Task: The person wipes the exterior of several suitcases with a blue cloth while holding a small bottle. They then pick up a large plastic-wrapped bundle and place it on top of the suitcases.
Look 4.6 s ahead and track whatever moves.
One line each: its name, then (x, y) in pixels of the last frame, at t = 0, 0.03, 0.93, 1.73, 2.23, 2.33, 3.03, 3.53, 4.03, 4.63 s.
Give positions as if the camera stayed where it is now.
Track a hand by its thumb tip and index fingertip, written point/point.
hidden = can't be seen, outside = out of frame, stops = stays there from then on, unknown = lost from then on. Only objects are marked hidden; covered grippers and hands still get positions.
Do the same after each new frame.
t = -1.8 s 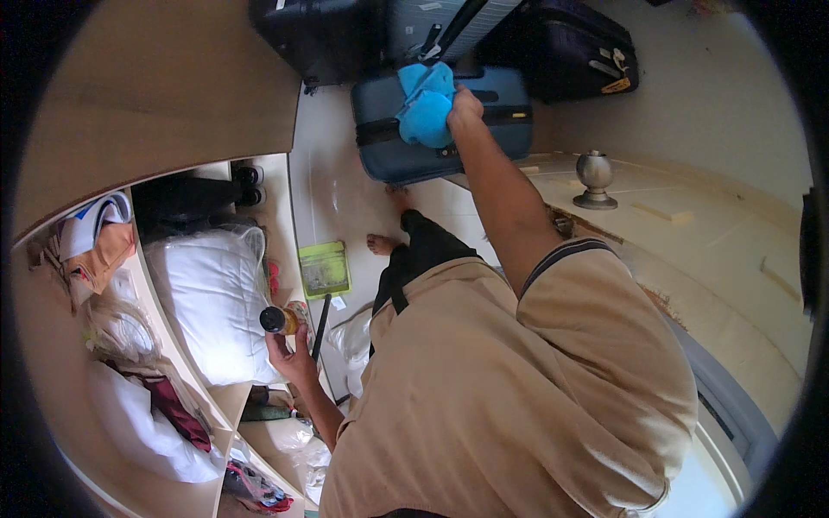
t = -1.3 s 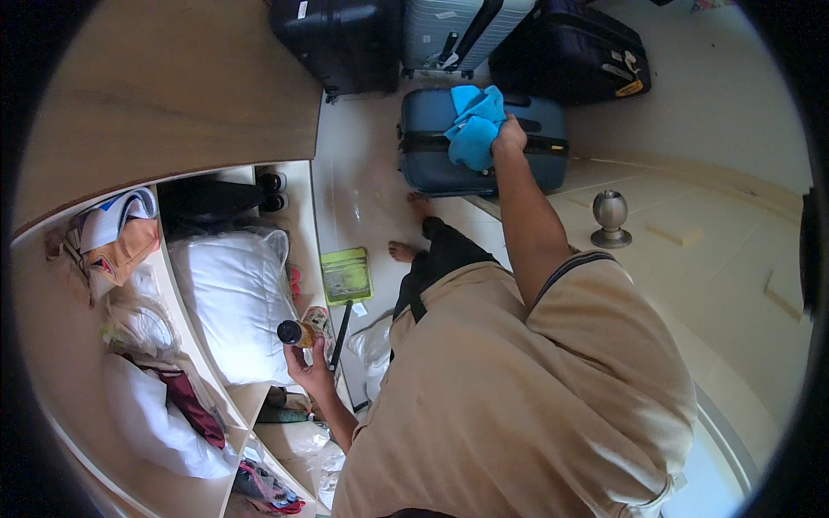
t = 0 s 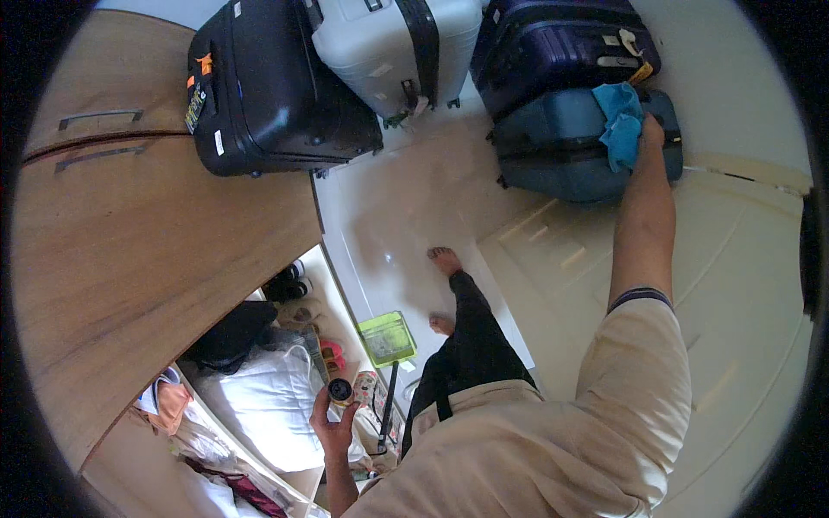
teal hard-shell suitcase: (583, 145) (583, 144) (596, 225) hidden hidden hidden hidden hidden hidden hidden
blue cloth: (620, 124) (620, 123) (379, 295) (578, 477) (682, 415) (688, 400) (752, 317) (785, 220) (775, 131) (709, 71)
small amber bottle with black cap: (341, 394) (341, 393) (345, 459) (606, 460) (700, 396) (707, 380) (759, 315) (787, 213) (774, 124) (709, 67)
left hand: (357, 405)/(332, 387) (357, 404)/(332, 386) (367, 436)/(341, 425) outside/(635, 510) unknown
right hand: (646, 114)/(646, 128) (647, 113)/(647, 127) (386, 230)/(386, 221) (577, 441)/(589, 432) (684, 381)/(689, 370) (690, 368)/(691, 359) (741, 307)/(743, 313) (772, 210)/(774, 203) (763, 124)/(764, 120) (701, 71)/(700, 69)

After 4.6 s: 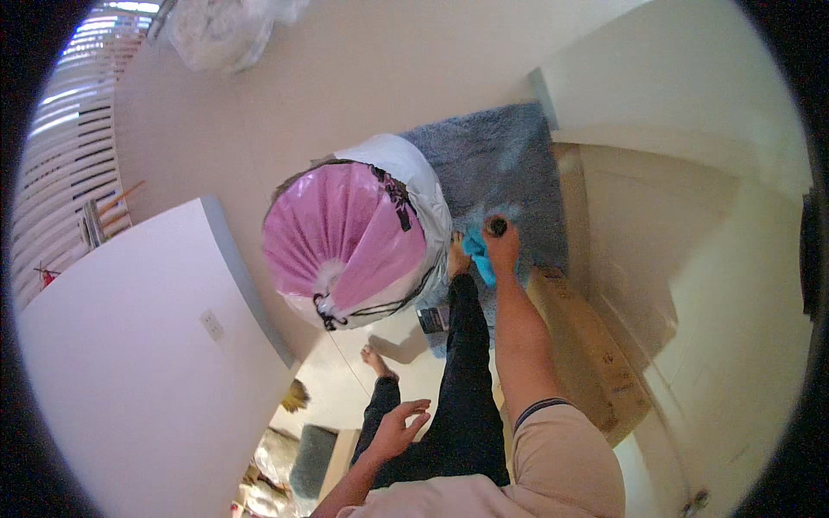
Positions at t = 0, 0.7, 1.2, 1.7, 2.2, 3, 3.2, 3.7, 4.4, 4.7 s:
blue cloth: (478, 253) (471, 185) (495, 190) (495, 190) (495, 190) hidden hidden hidden hidden hidden
small amber bottle with black cap: (496, 229) (471, 155) (469, 156) (469, 156) hidden hidden hidden hidden hidden hidden
pink and grey plastic-wrapped bundle: (356, 233) (356, 233) (356, 233) (356, 233) (363, 241) (298, 318) (289, 373) outside outside outside
left hand: (427, 416)/(427, 403) (436, 385)/(436, 385) (433, 382)/(433, 379) (402, 412)/(402, 403) (411, 485)/(410, 480) (462, 461)/(470, 455) (467, 468)/(470, 460) (398, 499)/(400, 483) unknown
right hand: (482, 231)/(497, 217) (471, 168)/(473, 150) (505, 183)/(525, 171) (358, 328)/(352, 300) (366, 284)/(365, 265) (285, 377)/(289, 353) (268, 423)/(271, 404) outside outside outside

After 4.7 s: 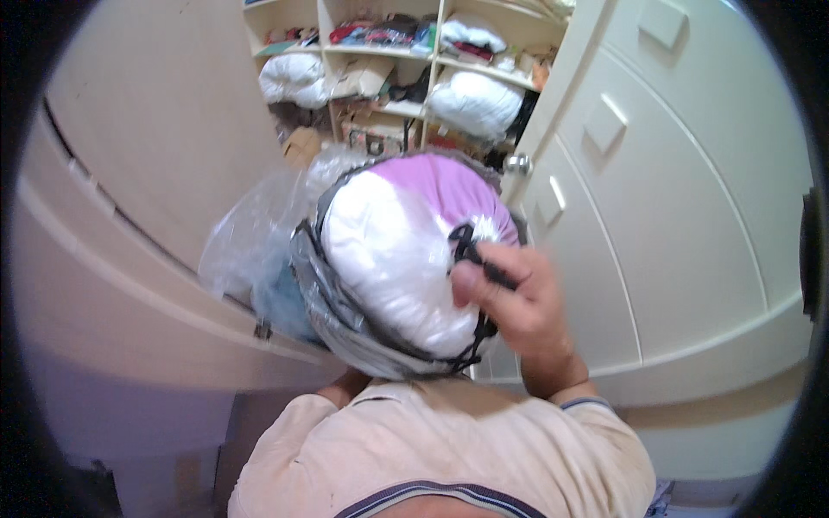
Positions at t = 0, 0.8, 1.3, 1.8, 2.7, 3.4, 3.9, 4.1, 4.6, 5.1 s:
pink and grey plastic-wrapped bundle: (408, 262) (458, 52) outside (568, 88) (673, 156) (646, 95) (644, 89) (644, 92) (613, 66) (565, 34)
right hand: (451, 282)/(460, 302) (460, 49)/(461, 62) (521, 47)/(515, 54) (663, 53)/(661, 54) (738, 133)/(739, 141) (670, 129)/(685, 122) (672, 158)/(678, 150) (676, 154)/(683, 144) (495, 177)/(503, 182) (395, 251)/(390, 257)

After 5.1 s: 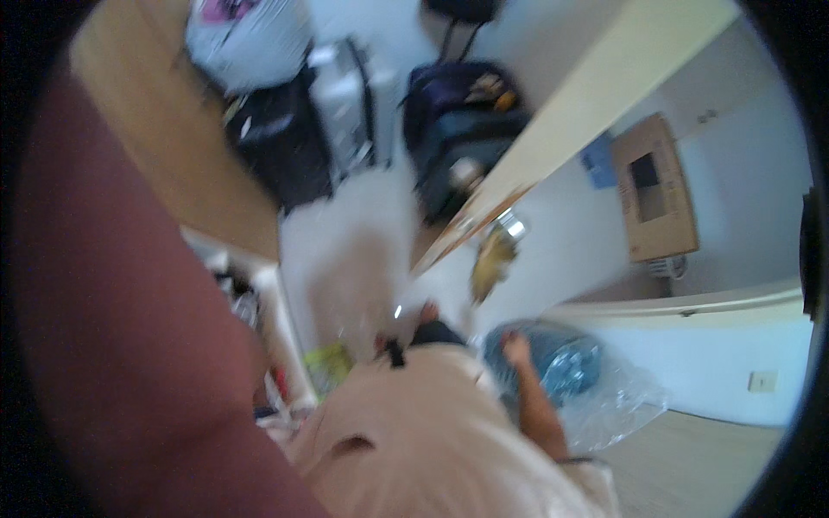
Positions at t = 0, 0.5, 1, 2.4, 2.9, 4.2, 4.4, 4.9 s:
clear plastic bag with teal blanket: (563, 369) (563, 369) (581, 383) (573, 381) (574, 379) (556, 372) stops
left hand: (334, 383)/(350, 266) (693, 288)/(721, 233) (622, 369)/(642, 348) (580, 409)/(595, 407) (611, 419)/(618, 420) (581, 341)/(574, 344) (586, 336)/(581, 344) (581, 341)/(580, 347)
right hand: (506, 335)/(509, 336) (479, 412)/(482, 415) (572, 392)/(570, 393) (580, 412)/(586, 416) (585, 405)/(591, 406) (536, 327)/(537, 324) (567, 316)/(570, 313) (559, 310)/(562, 310)

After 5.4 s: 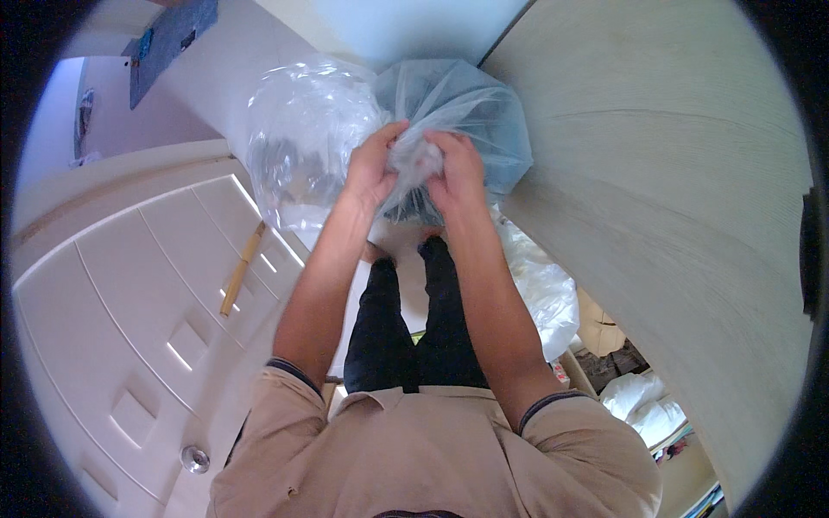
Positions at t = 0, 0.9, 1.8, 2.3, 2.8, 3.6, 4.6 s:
clear plastic bag with teal blanket: (451, 136) (422, 121) (426, 124) (442, 131) (441, 141) (404, 170) (337, 224)
left hand: (400, 122)/(407, 124) (357, 135)/(364, 124) (381, 154)/(382, 147) (373, 165)/(365, 161) (370, 187)/(367, 186) (391, 204)/(386, 227) (329, 387)/(334, 388)
right hand: (434, 133)/(443, 129) (360, 143)/(363, 121) (371, 150)/(368, 120) (363, 159)/(370, 105) (365, 152)/(347, 119) (383, 189)/(374, 162) (320, 134)/(348, 143)

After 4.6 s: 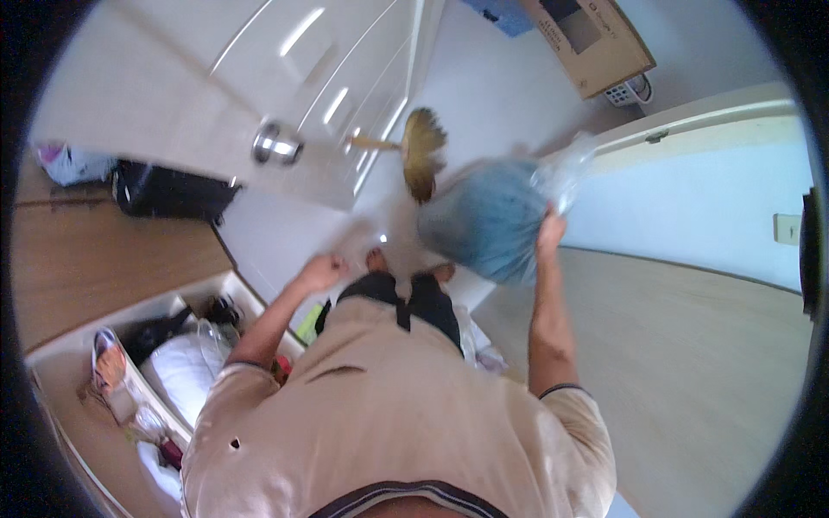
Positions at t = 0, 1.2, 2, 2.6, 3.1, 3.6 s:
clear plastic bag with teal blanket: (492, 220) (650, 193) (613, 144) (548, 86) (513, 35) (535, 10)
left hand: (347, 268)/(339, 273) (422, 132)/(447, 130) (379, 170)/(377, 171) (308, 275)/(312, 288) (349, 257)/(361, 281) (381, 210)/(391, 233)

